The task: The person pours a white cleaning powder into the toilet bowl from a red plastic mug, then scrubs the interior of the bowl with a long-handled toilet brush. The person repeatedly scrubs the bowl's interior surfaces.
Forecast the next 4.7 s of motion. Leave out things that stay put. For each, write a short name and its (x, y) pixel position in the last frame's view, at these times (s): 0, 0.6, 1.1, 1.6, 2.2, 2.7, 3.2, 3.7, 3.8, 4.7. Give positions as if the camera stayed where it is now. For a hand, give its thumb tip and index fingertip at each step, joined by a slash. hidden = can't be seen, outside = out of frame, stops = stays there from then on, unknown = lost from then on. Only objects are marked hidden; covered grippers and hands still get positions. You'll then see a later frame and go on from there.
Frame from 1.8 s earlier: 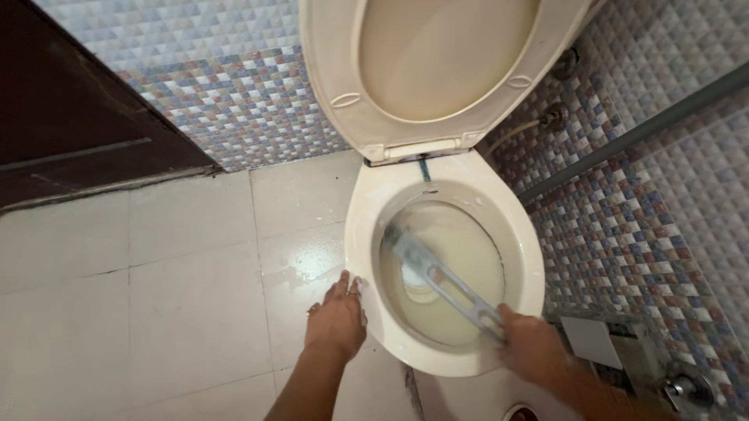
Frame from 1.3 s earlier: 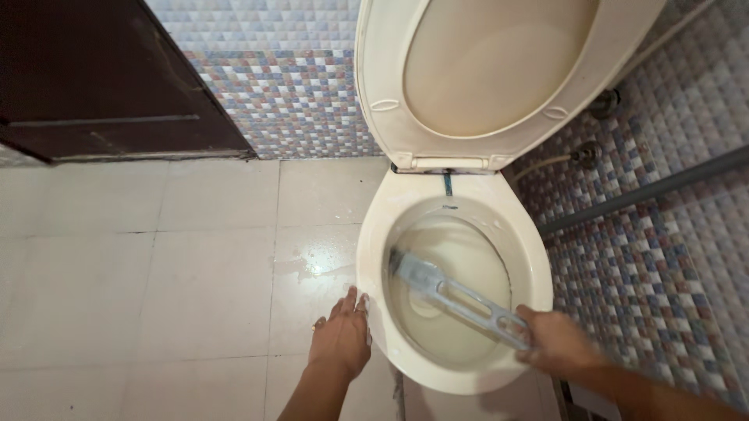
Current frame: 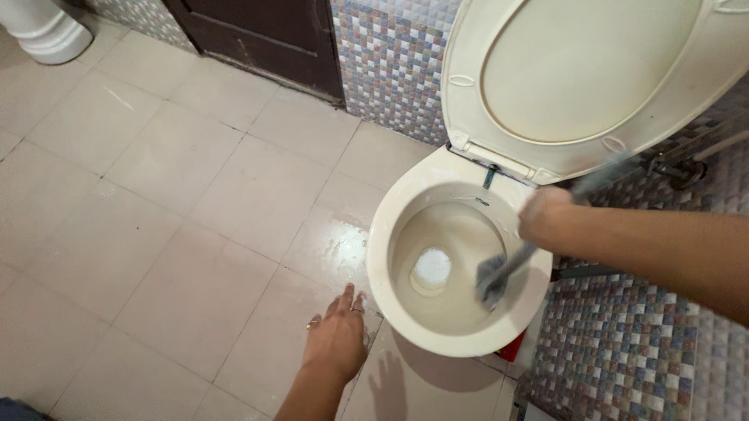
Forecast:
gray long-handled toilet brush: (538, 236) (501, 309) (511, 300) (482, 316) (474, 313) (484, 319) (582, 270) (522, 332) (487, 334) (492, 304)
left hand: (353, 335)/(357, 299) (351, 330)/(357, 296) (357, 330)/(368, 293) (365, 329)/(373, 292) (375, 329)/(384, 296) (365, 322)/(377, 291) (362, 326)/(383, 290) (366, 323)/(384, 289) stops
right hand: (569, 239)/(558, 231) (536, 335)/(529, 327) (507, 314)/(515, 332) (501, 340)/(498, 324) (461, 326)/(464, 334) (494, 348)/(496, 332) (637, 277)/(630, 264) (561, 371)/(556, 364) (507, 370)/(506, 364) (484, 322)/(491, 323)

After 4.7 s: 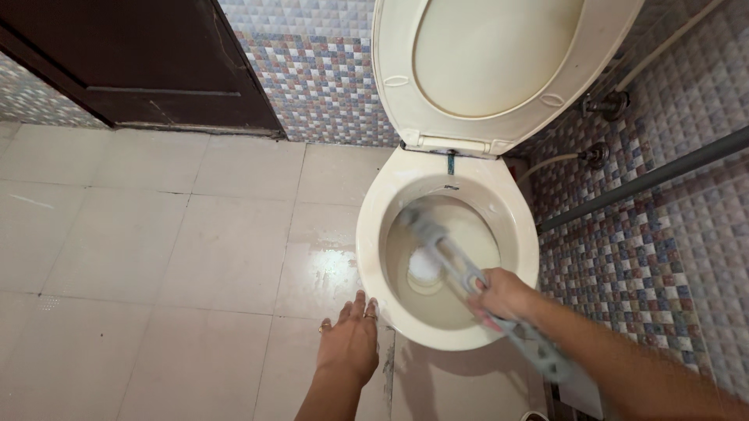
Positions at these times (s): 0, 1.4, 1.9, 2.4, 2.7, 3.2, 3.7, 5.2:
gray long-handled toilet brush: (470, 281) (487, 316) (446, 279) (474, 284) (488, 328) (462, 288) (454, 290) (530, 283)
right hand: (469, 300)/(475, 300) (519, 334)/(515, 326) (442, 290)/(452, 297) (462, 300)/(473, 305) (513, 360)/(509, 348) (451, 295)/(461, 306) (450, 315)/(459, 314) (579, 274)/(570, 274)

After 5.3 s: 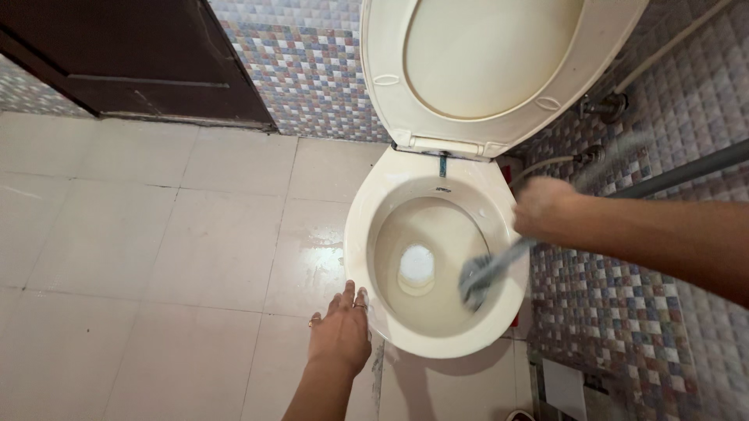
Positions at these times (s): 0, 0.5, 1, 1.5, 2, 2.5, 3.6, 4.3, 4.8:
gray long-handled toilet brush: (535, 233) (506, 296) (479, 292) (472, 284) (513, 211) (482, 310) (443, 266) (450, 265) (446, 272)
left hand: (353, 332)/(359, 292) (352, 330)/(352, 291) (354, 334)/(359, 293) (354, 332)/(358, 292) (352, 335)/(357, 293) (355, 339)/(357, 297) (385, 327)/(351, 282) (394, 337)/(347, 276) (392, 339)/(346, 275)
right hand: (561, 234)/(554, 227) (559, 303)/(549, 300) (468, 309)/(478, 317) (481, 307)/(481, 297) (546, 206)/(540, 197) (543, 339)/(519, 310) (472, 291)/(467, 280) (493, 295)/(472, 292) (478, 293)/(471, 292)

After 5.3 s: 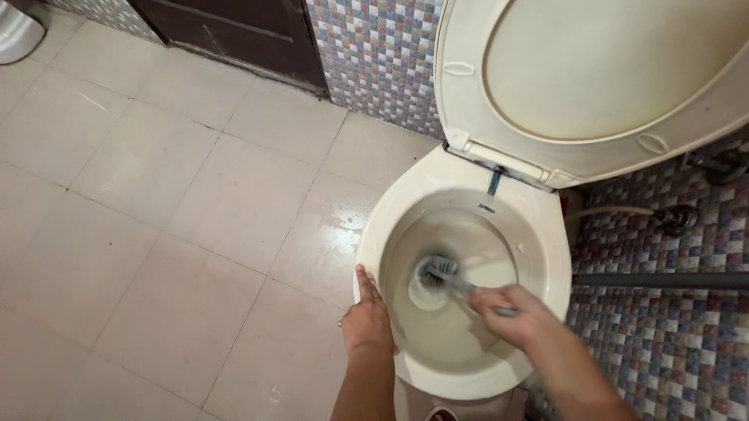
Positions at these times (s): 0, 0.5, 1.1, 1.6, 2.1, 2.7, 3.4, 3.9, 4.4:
gray long-handled toilet brush: (462, 287) (464, 308) (454, 299) (498, 280) (460, 302) (455, 305) (454, 333) (472, 313) (447, 295)
left hand: (389, 354)/(364, 276) (382, 348)/(364, 280) (379, 336)/(365, 269) (378, 334)/(367, 274) (374, 329)/(367, 271) (377, 328)/(370, 270) (389, 346)/(374, 270) (388, 345)/(371, 266) (393, 356)/(373, 261)
right hand: (485, 295)/(464, 289) (501, 347)/(492, 331) (468, 332)/(478, 316) (563, 327)/(540, 319) (482, 351)/(485, 323) (474, 341)/(481, 311) (477, 366)/(474, 373) (507, 347)/(500, 342) (459, 329)/(454, 328)

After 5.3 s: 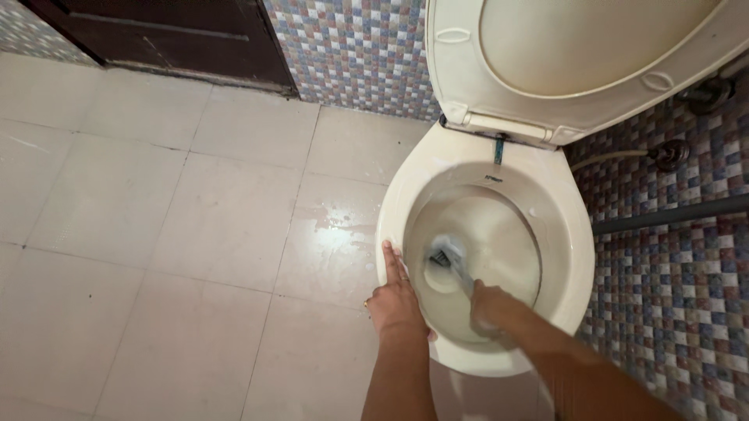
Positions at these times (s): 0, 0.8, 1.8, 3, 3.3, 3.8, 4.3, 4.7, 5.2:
gray long-handled toilet brush: (463, 278) (474, 274) (450, 280) (489, 277) (465, 276) (477, 320) (462, 281) (502, 303) (481, 289)
right hand: (478, 317)/(481, 279) (490, 288)/(489, 278) (446, 318)/(450, 314) (528, 317)/(510, 312) (481, 299)/(473, 296) (532, 372)/(530, 371) (479, 324)/(481, 302) (561, 350)/(559, 339) (508, 325)/(514, 302)

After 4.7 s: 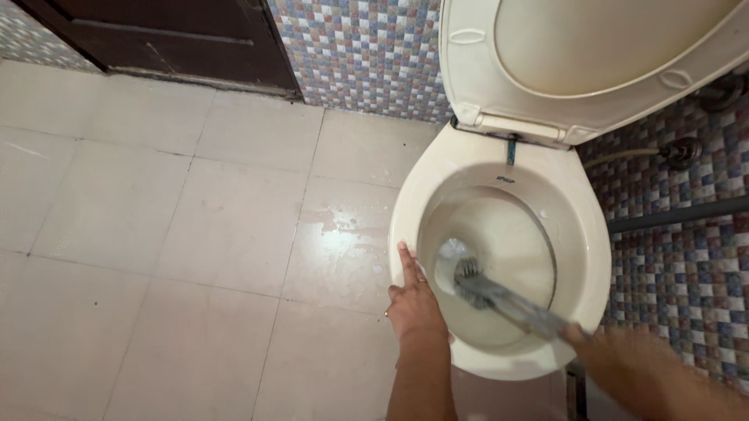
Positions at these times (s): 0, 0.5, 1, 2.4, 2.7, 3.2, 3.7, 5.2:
gray long-handled toilet brush: (518, 310) (495, 296) (491, 296) (530, 273) (512, 260) (492, 285) (497, 279) (519, 253)
left hand: (441, 344)/(406, 259) (446, 349)/(407, 260) (423, 324)/(409, 260) (420, 307)/(405, 254) stops
right hand: (583, 358)/(580, 347) (525, 333)/(529, 309) (512, 340)/(521, 301) (594, 301)/(569, 295) (563, 287)/(549, 278) (519, 323)/(521, 302) (533, 316)/(533, 302) (609, 255)/(552, 241)

